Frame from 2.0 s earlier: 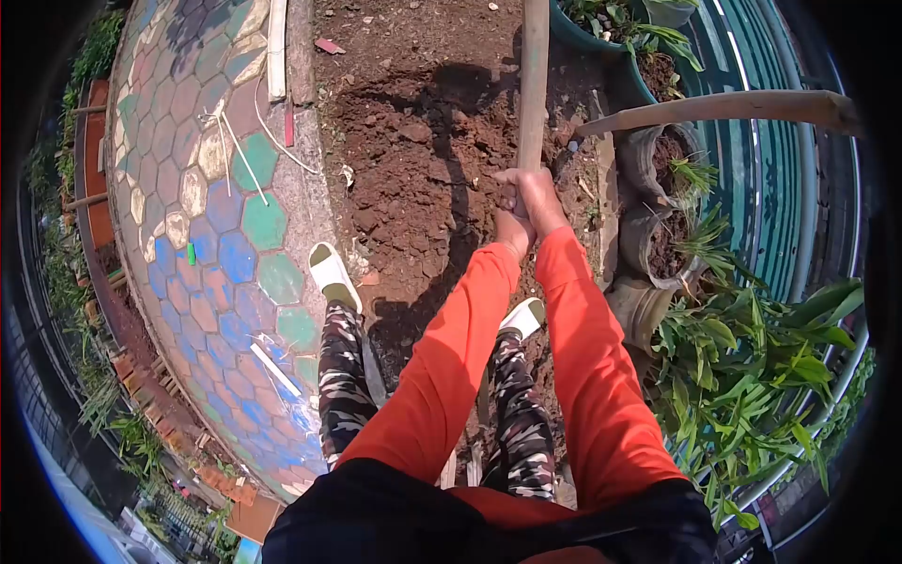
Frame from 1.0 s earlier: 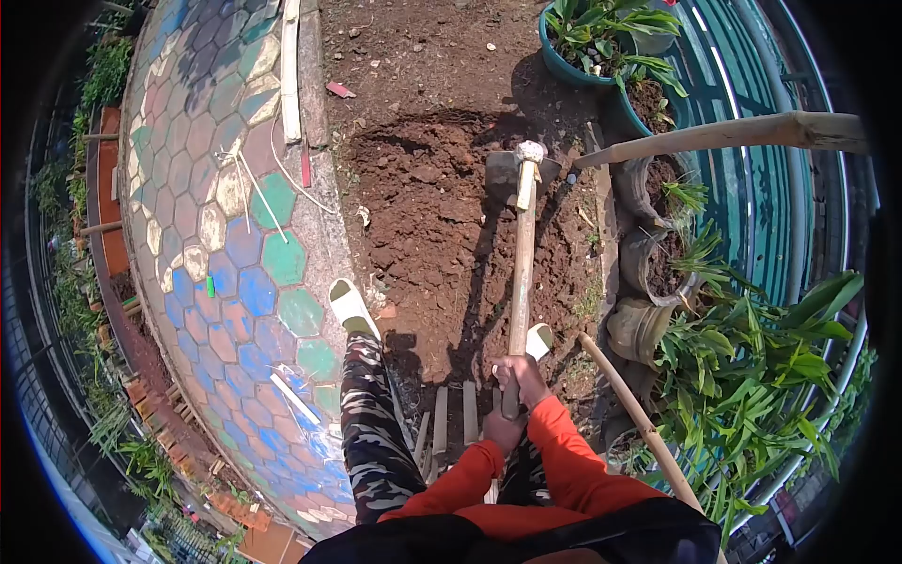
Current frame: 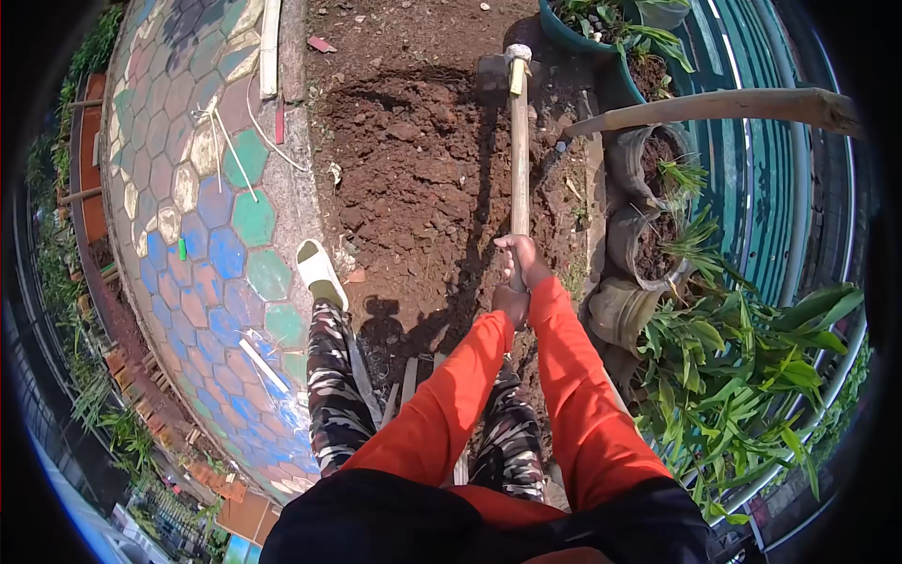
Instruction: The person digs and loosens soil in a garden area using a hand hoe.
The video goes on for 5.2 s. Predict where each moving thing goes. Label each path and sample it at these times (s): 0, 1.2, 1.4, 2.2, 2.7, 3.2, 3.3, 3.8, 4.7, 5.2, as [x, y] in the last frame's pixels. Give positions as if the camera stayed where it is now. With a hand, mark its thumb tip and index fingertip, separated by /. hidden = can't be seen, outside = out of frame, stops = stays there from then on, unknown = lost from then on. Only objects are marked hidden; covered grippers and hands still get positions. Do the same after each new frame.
wooden-handled hoe: [520, 162] [513, 210] [526, 138] [479, 206] [481, 193] [517, 129] [526, 187] [551, 258] [561, 79] [494, 134]
left hand: [533, 282]/[517, 268] [485, 382]/[477, 369] [500, 358]/[497, 338] [517, 343]/[513, 336] [515, 384]/[516, 373] [529, 263]/[525, 265] [515, 318]/[506, 326] [487, 398]/[478, 382] [506, 208]/[509, 204] [492, 267]/[488, 276]
right hand: [498, 239]/[504, 245] [465, 290]/[474, 299] [464, 287]/[481, 289] [479, 320]/[487, 327] [475, 343]/[486, 350] [498, 225]/[512, 231] [494, 271]/[508, 281] [496, 321]/[506, 330] [491, 169]/[495, 176] [465, 179]/[474, 180]

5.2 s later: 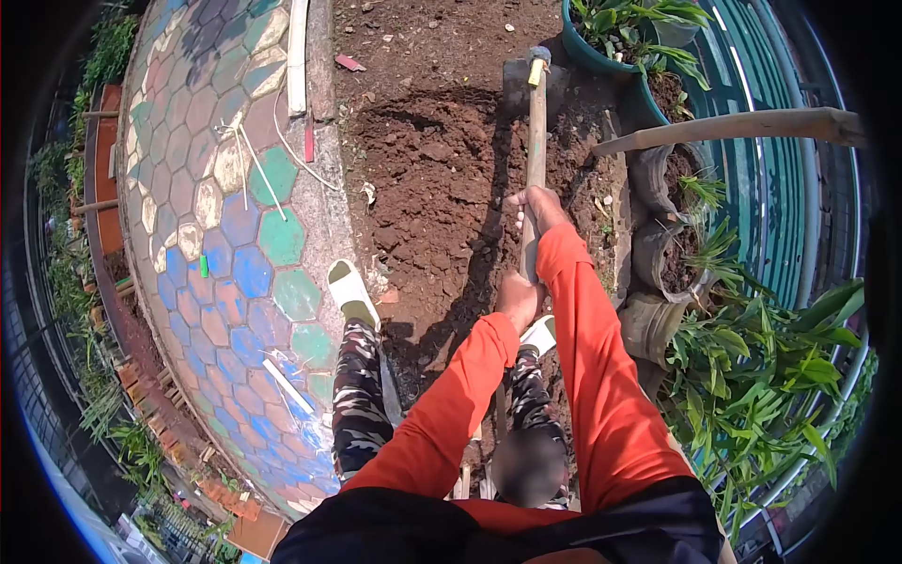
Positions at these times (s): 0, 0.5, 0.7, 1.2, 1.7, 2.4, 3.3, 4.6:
wooden-handled hoe: [537, 155] [589, 249] [721, 123] [549, 124] [546, 160] [533, 248] [531, 140] outside
left hand: [536, 285]/[532, 294] [509, 406]/[501, 392] [575, 278]/[565, 259] [533, 252]/[521, 261] [526, 277]/[526, 277] [493, 406]/[484, 397] [522, 237]/[519, 242] [573, 186]/[552, 166]
right hand: [511, 199]/[519, 200] [502, 366]/[512, 359] [588, 228]/[603, 205] [506, 221]/[514, 225] [514, 205]/[526, 210] [485, 336]/[491, 343] [505, 213]/[509, 217] [558, 92]/[574, 59]

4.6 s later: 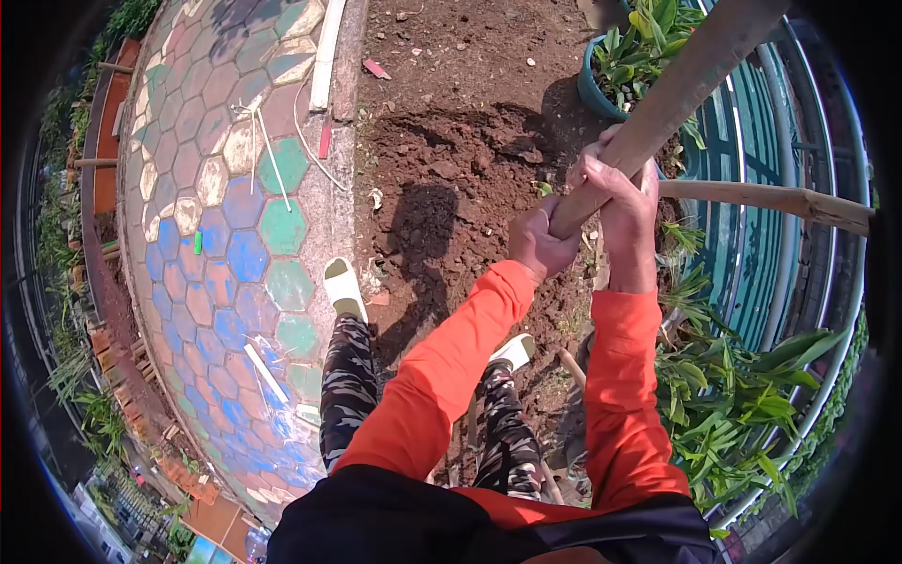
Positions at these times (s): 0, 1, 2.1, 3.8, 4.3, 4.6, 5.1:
wooden-handled hoe: [684, 85] [493, 178] [441, 81] [403, 142] [401, 139] [423, 214] [443, 237]
left hand: [575, 229]/[560, 211] [457, 295]/[451, 287] [428, 184]/[424, 187] [416, 268]/[409, 264] [433, 240]/[438, 240] [447, 351]/[441, 348] [445, 386]/[438, 379]
right hand: [587, 167]/[602, 140] [464, 212]/[468, 217] [397, 155]/[401, 159] [378, 238]/[383, 241] [394, 179]/[397, 182] [405, 300]/[415, 303] [416, 325]/[422, 324]

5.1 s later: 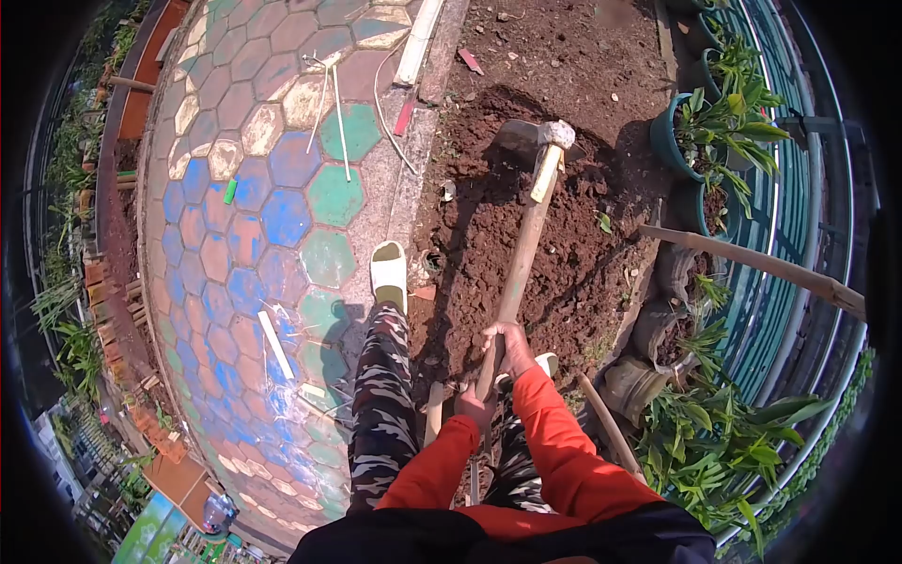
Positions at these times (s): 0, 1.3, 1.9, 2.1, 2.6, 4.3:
wooden-handled hoe: [526, 247] [547, 155] [566, 243] [669, 172] [688, 117] [623, 189]
left hand: [493, 394]/[486, 385] [531, 261]/[522, 258] [508, 377]/[498, 361] [568, 320]/[557, 309] [654, 189]/[633, 196] [597, 264]/[584, 274]
right hand: [487, 330]/[490, 329] [522, 189]/[525, 193] [508, 325]/[517, 324] [577, 270]/[590, 268] [641, 152]/[642, 166] [592, 236]/[592, 241]

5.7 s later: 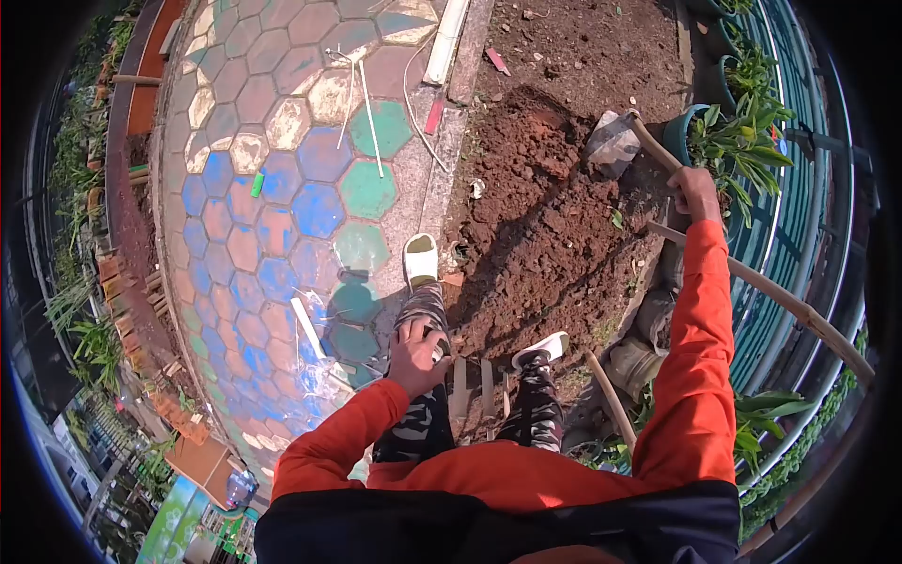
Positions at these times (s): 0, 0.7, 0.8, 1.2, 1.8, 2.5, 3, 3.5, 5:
wooden-handled hoe: [655, 149] [651, 142] [652, 141] [656, 143] [661, 151] [652, 137] [654, 142] [661, 135] [676, 93]
small whitish scrap of debris: [476, 188] [476, 188] [476, 188] [476, 188] [441, 147] [398, 101] [369, 123] stops
left hand: [447, 357]/[439, 337] [410, 355]/[411, 340] [411, 351]/[412, 337] [406, 276]/[399, 275] [478, 182]/[487, 176] [380, 146]/[376, 135] [377, 341]/[375, 320] [375, 319]/[373, 297] [430, 122]/[422, 111]
right hand: [674, 181]/[675, 188] [665, 176]/[668, 184] [667, 175]/[670, 183] [673, 177]/[675, 188] [693, 179]/[694, 187] [674, 178]/[677, 182] [666, 184]/[668, 187] [668, 175]/[671, 183] [662, 106]/[664, 124]

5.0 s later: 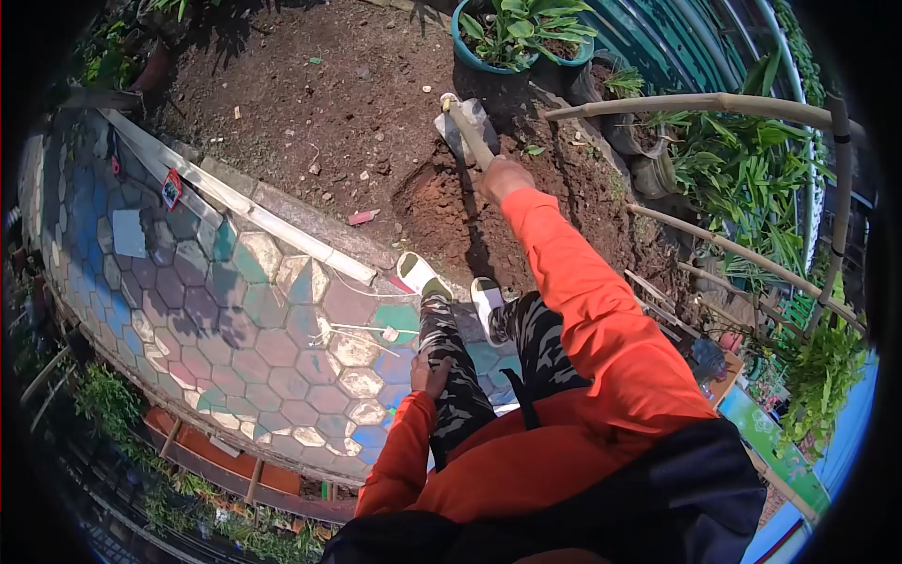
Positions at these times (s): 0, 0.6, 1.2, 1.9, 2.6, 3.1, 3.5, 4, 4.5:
wooden-handled hoe: [472, 140] [499, 140] [534, 158] [525, 100] [490, 171] [513, 184] [508, 25] [487, 141] [490, 142]
left hand: [449, 359]/[431, 349] [462, 292]/[442, 289] [563, 195]/[571, 192] [586, 221]/[573, 219] [570, 227]/[566, 235] [595, 254]/[583, 256] [530, 141]/[516, 141] [561, 206]/[553, 209] [574, 214]/[563, 219]
right hand: [488, 179]/[501, 172] [535, 190]/[542, 180] [563, 196]/[563, 179] [560, 187]/[554, 175] [522, 215]/[526, 213] [532, 221]/[539, 218] [515, 111]/[505, 92] [505, 177]/[508, 176] [505, 176]/[509, 175]

